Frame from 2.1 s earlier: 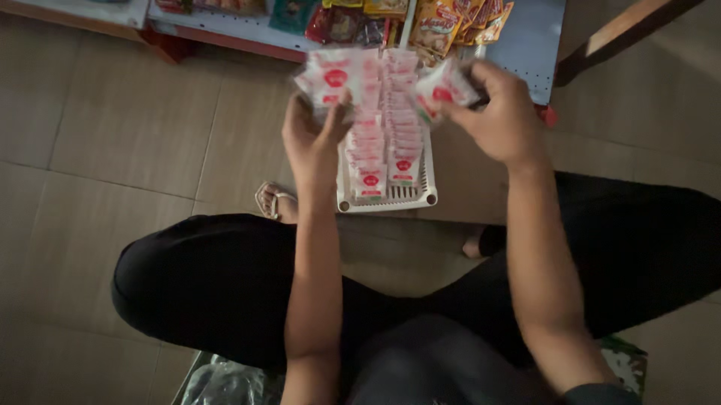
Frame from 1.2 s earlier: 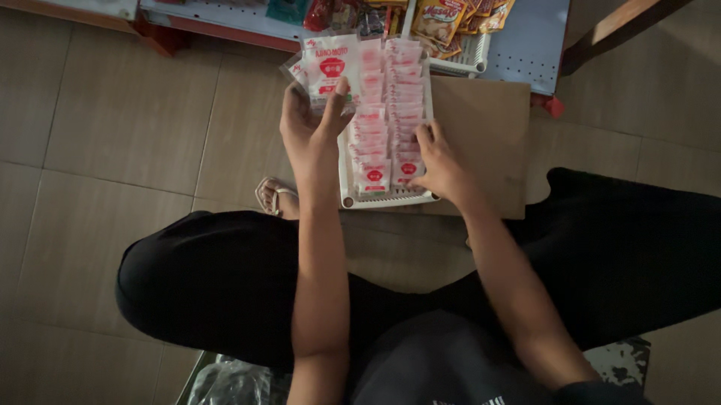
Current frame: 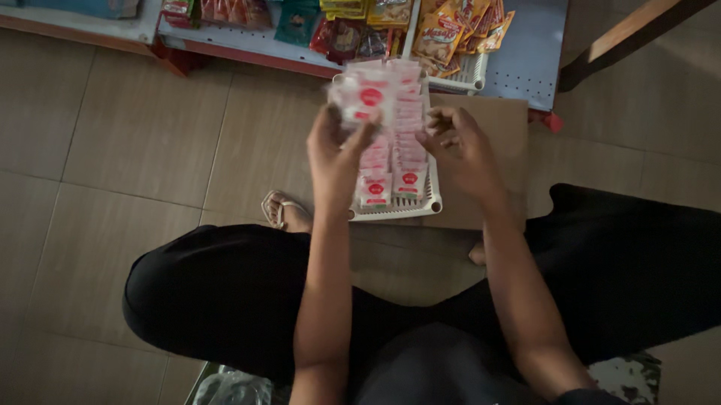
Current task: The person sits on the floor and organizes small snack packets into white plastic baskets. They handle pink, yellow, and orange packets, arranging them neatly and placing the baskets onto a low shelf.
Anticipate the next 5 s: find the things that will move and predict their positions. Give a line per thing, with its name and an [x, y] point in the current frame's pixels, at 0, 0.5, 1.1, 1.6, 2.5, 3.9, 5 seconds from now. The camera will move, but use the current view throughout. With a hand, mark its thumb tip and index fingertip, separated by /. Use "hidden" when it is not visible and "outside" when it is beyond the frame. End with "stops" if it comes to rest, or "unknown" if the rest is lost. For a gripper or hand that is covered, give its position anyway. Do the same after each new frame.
bunch of pink-and-white packets: [366, 99] [406, 124] [386, 124] [418, 118] [342, 100] [352, 104] [359, 104]
pink-and-white packet: hidden hidden [433, 121] [425, 118] [412, 180] [405, 184] [405, 188]
left hand: [374, 121]/[360, 101] [390, 119]/[392, 115] [370, 119]/[374, 117] [400, 132]/[397, 117] [339, 101]/[340, 97] [347, 102]/[351, 97] [354, 101]/[357, 99]
right hand: [420, 138]/[430, 115] [430, 134]/[428, 134] [445, 128]/[459, 107] [433, 126]/[452, 109] [421, 186]/[428, 166] [400, 201]/[398, 156] [402, 202]/[396, 167]

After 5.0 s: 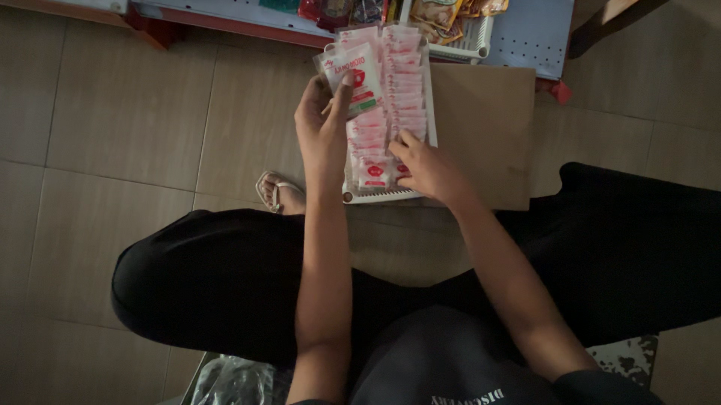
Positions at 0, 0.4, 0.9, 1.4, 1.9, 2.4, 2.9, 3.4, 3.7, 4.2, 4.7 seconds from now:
white basket of pink packets: [386, 120] [386, 120] [386, 120] [386, 120] [386, 120] [386, 120] [386, 120] [386, 120] [379, 116] [391, 105] [512, 26]
bunch of pink-and-white packets: [351, 82] [351, 82] [366, 91] [376, 121] [372, 168] [372, 170] [370, 169] [365, 171] [365, 171] hidden hidden
pink-and-white packet: hidden hidden hidden [410, 127] [421, 140] [405, 170] [404, 169] [399, 169] [399, 169] hidden hidden
left hand: [347, 79]/[350, 76] [347, 79]/[351, 79] [362, 91]/[361, 79] [380, 104]/[388, 108] [379, 162]/[373, 148] [372, 158]/[376, 152] [365, 146]/[364, 142] [334, 122]/[318, 101] [319, 122]/[317, 108] [338, 122]/[334, 105] [439, 54]/[443, 27]
right hand: [401, 184]/[394, 148] [403, 178]/[397, 133] [413, 146]/[431, 119] [423, 124]/[421, 118] [433, 139]/[438, 134] [415, 169]/[414, 153] [414, 167]/[416, 133] [434, 126]/[451, 88] [423, 137]/[430, 132] [435, 133]/[439, 119] [559, 65]/[563, 47]

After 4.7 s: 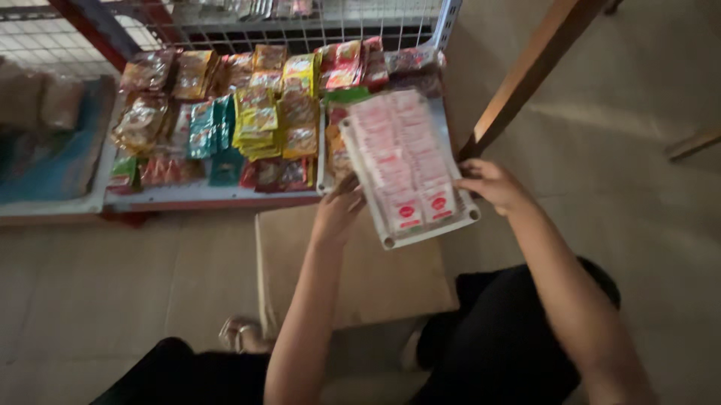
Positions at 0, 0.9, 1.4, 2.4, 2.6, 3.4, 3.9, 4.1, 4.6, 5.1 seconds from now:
white basket of pink packets: [406, 166] [453, 126] [451, 123] [434, 126] stops
white basket of mixed packets: [341, 141] [341, 141] [341, 141] [360, 122] [363, 126] [353, 137] [338, 208] [323, 246] [334, 238] [328, 242]
bunch of orange Masako packets: [341, 146] [341, 146] [341, 146] [341, 146] [341, 146] [341, 146] [341, 146] [341, 146] [341, 146] [328, 257]
left hand: [356, 193]/[358, 172] [416, 160]/[413, 139] [391, 186]/[377, 165] [373, 193]/[362, 168] [350, 217]/[338, 193] [269, 237]/[259, 224] [269, 237]/[267, 225] [273, 249]/[263, 235] [290, 253]/[283, 241] [275, 254]/[268, 235]
right hand: [457, 184]/[457, 170] [489, 151]/[487, 148] [488, 144]/[485, 137] [372, 174]/[371, 158] [378, 174]/[373, 165] [373, 184]/[369, 172] [382, 276]/[371, 265] [370, 306]/[358, 300] [363, 218]/[372, 197] [343, 244]/[348, 222]

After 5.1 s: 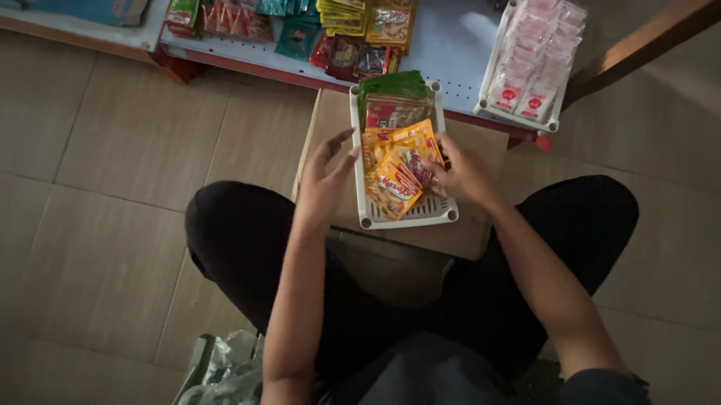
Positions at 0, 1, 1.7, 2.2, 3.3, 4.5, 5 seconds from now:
white basket of mixed packets: [401, 155] [387, 158] [379, 162] stops
bunch of orange Masako packets: [408, 166] [482, 125] [450, 167] [468, 164] stops
small stack of orange Masako packets: hidden [376, 154] [376, 154] [363, 158] [312, 127] [287, 120] [294, 129]
orange Masako packet: hidden [436, 160] [408, 185] [408, 182] hidden hidden hidden
left hand: [357, 148]/[351, 129] [347, 169]/[336, 153] [341, 153]/[335, 138] [400, 175]/[390, 140] [304, 135]/[311, 133] [283, 137]/[284, 130] [287, 142]/[289, 133]
right hand: [419, 160]/[426, 140] [493, 128]/[506, 101] [436, 158]/[448, 133] [409, 174]/[409, 147] [380, 172]/[383, 148] [390, 155]/[399, 135] [383, 161]/[377, 144]

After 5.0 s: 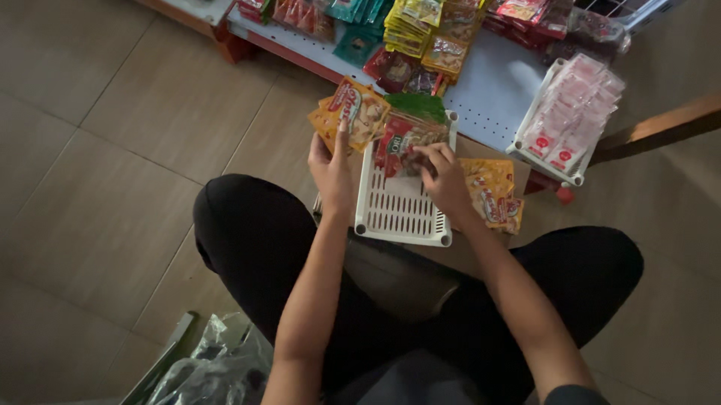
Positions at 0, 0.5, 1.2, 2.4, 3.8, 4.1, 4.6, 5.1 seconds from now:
small stack of orange Masako packets: [350, 115] [371, 130] [370, 135] [429, 156] [418, 153] [372, 122] [374, 128] [381, 130]
left hand: [340, 126]/[341, 119] [361, 139]/[362, 134] [360, 142]/[361, 134] [415, 161]/[411, 153] [406, 153]/[405, 144] [355, 131]/[361, 129] [361, 132]/[367, 135] [369, 134]/[373, 136]
right hand: [419, 167]/[417, 150] [418, 153]/[423, 145] [405, 171]/[448, 125] [450, 165]/[451, 164] [444, 162]/[442, 158] [451, 157]/[450, 153] [411, 178]/[437, 147] [417, 174]/[449, 140]

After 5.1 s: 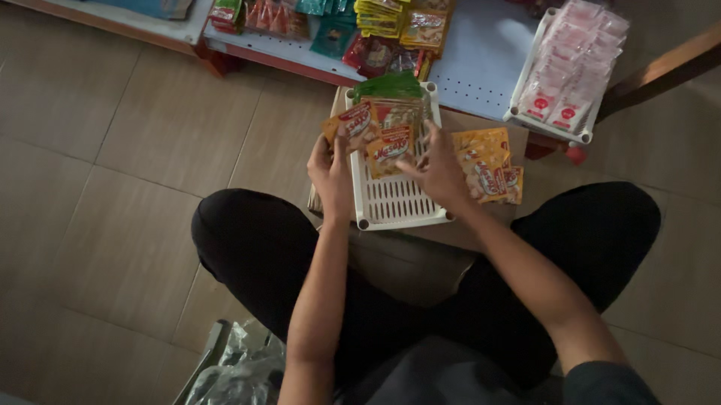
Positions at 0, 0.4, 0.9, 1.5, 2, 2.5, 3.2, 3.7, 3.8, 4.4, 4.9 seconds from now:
bunch of orange Masako packets: [486, 164] [486, 164] [486, 164] [486, 164] [486, 164] [474, 169] [478, 153] [453, 164] [445, 165] [344, 125] [332, 128]
small stack of orange Masako packets: [351, 127] [401, 147] [395, 152] [395, 147] [396, 149] [404, 146] [390, 140] [383, 151] stops
orange Masako packet: hidden hidden hidden hidden hidden hidden hidden hidden hidden [419, 136] [394, 161]
left hand: [339, 133]/[346, 133] [374, 141]/[374, 129] [363, 158]/[362, 147] [375, 176]/[365, 134] [378, 181]/[364, 135] [387, 153]/[384, 122] [398, 147]/[401, 129] [434, 170]/[429, 153] [425, 169]/[419, 157] [336, 138]/[326, 127] [327, 138]/[320, 132]
right hand: [399, 164]/[427, 124] [417, 161]/[419, 157] [401, 166]/[424, 147] [396, 169]/[416, 141] [401, 170]/[420, 135] [454, 141]/[472, 113] [489, 155]/[497, 146] [461, 157]/[458, 144] [460, 147]/[460, 140] [440, 142]/[441, 147] [391, 176]/[417, 134]

